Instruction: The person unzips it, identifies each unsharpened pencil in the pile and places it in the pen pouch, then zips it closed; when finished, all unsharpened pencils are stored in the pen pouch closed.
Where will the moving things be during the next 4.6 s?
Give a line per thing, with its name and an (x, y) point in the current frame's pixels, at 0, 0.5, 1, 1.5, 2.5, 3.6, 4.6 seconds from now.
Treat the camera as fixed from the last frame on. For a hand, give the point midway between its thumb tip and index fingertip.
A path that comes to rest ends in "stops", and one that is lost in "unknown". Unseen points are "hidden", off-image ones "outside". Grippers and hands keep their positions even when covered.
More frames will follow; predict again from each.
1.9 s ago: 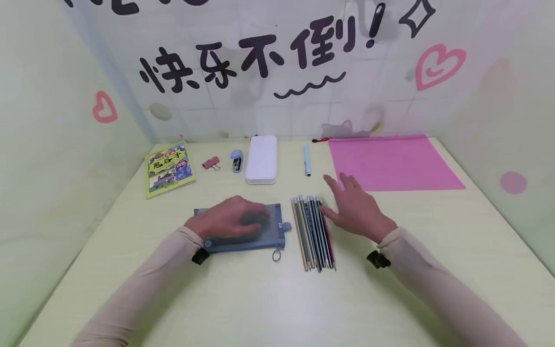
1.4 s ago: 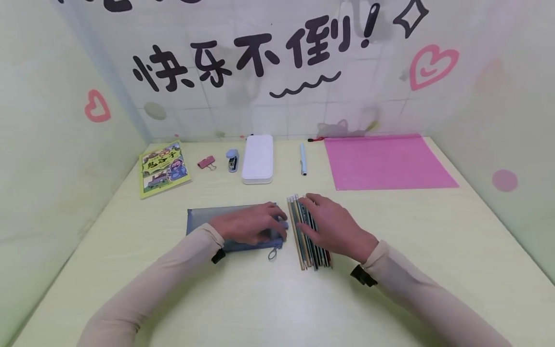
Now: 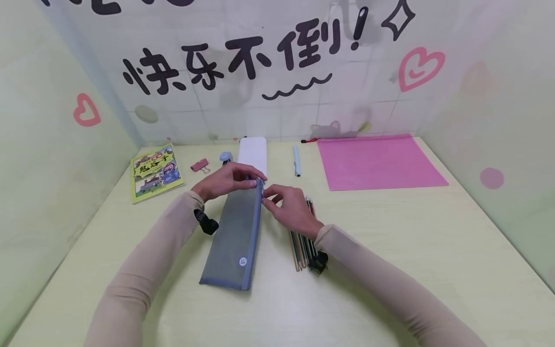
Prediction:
blue-gray mesh pen pouch: (235, 236) (235, 227) (237, 217) (244, 222) (237, 230) (241, 232) (247, 225)
gold unsharpened pencil: (293, 246) (293, 246) (293, 246) (293, 246) (293, 234) (283, 212) (265, 200)
left hand: (262, 182) (256, 173) (250, 162) (258, 175) (251, 197) (255, 199) (255, 188)
right hand: (262, 200) (258, 223) (259, 263) (258, 259) (287, 228) (275, 203) (260, 201)

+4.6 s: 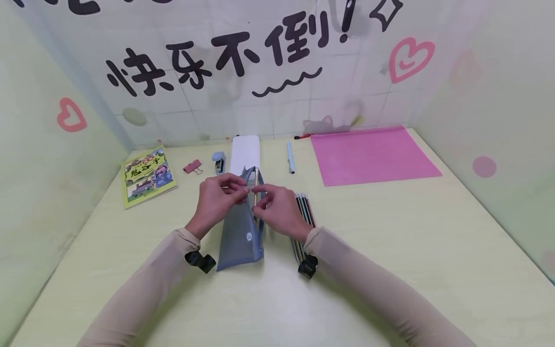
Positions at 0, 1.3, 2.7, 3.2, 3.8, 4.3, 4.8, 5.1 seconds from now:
gold unsharpened pencil: hidden (293, 232) (278, 203) (261, 200) (258, 205) hidden hidden hidden
green sharpened pencil: hidden (289, 232) (267, 242) stops
right hand: (253, 200) (291, 229) (275, 201) (257, 199) (255, 211) (263, 206) (300, 213) (302, 221)

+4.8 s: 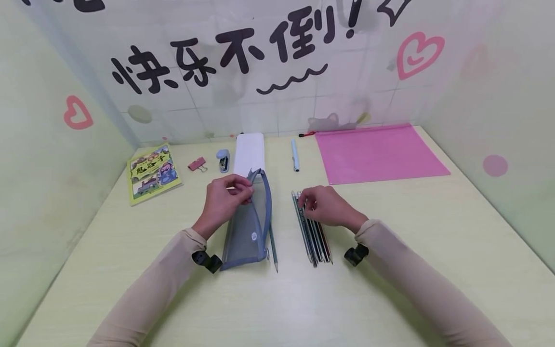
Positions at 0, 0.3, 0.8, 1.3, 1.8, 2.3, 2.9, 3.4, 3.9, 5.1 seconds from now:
black striped unsharpened pencil: (307, 230) (307, 230) (300, 233) (300, 233) (292, 214) (270, 198) (265, 207) hidden hidden hidden
green sharpened pencil: (303, 229) (302, 228) (285, 234) stops
green sharpened pencil: hidden hidden hidden hidden hidden hidden hidden hidden (307, 230) (291, 235)
right hand: (305, 211) (307, 219) (298, 227) (297, 228) (288, 208) (269, 192) (263, 207) (267, 206) (305, 215) (301, 229)

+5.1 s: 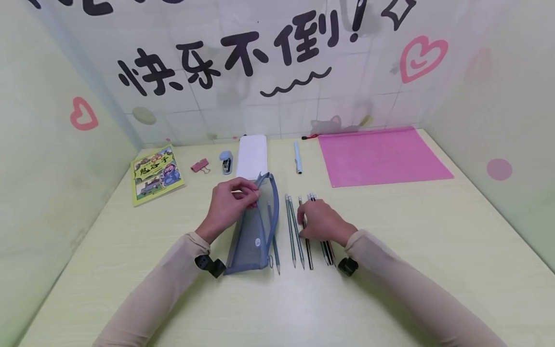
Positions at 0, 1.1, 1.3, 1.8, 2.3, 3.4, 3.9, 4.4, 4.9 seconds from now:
black striped unsharpened pencil: (306, 234) (276, 200) (272, 203) (269, 210) hidden hidden hidden hidden hidden
black striped unsharpened pencil: hidden hidden hidden hidden (323, 238) (319, 233) (322, 236) (308, 218) (278, 208)
green sharpened pencil: hidden hidden hidden hidden (319, 238) (312, 232) (308, 245) stops
right hand: (303, 231) (274, 196) (270, 201) (268, 213) (294, 210) (320, 228) (316, 230) (303, 215) (276, 201)

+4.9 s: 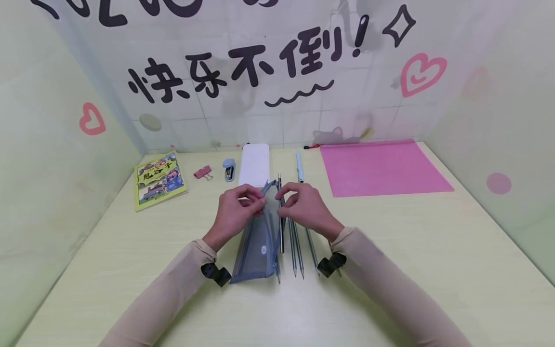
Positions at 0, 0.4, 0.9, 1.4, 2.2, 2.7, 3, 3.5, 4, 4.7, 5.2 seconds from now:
blue-gray mesh pen pouch: (258, 236) (259, 237) (258, 237) (261, 240) (262, 241) (263, 239) (263, 239) (262, 235) (260, 234) (259, 220) (257, 224)
black striped unsharpened pencil: (281, 214) (276, 220) (274, 222) (278, 225) (283, 206) (278, 216) hidden hidden hidden hidden hidden
left hand: (265, 200) (265, 199) (266, 201) (266, 201) (266, 203) (265, 200) (265, 199) (262, 197) (258, 196) (266, 262) (260, 271)
right hand: (279, 207) (273, 212) (271, 215) (275, 220) (280, 203) (274, 220) (281, 215) (283, 248) (280, 261) (268, 251) (264, 246)

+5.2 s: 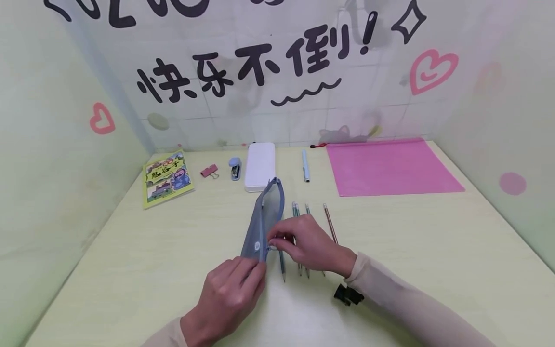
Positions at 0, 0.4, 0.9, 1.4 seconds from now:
blue-gray mesh pen pouch: (263, 224) (261, 234) (249, 241) (223, 237)
left hand: (265, 270) (251, 286) (219, 291) (170, 261)
right hand: (269, 245) (278, 217) (294, 197) (270, 242)

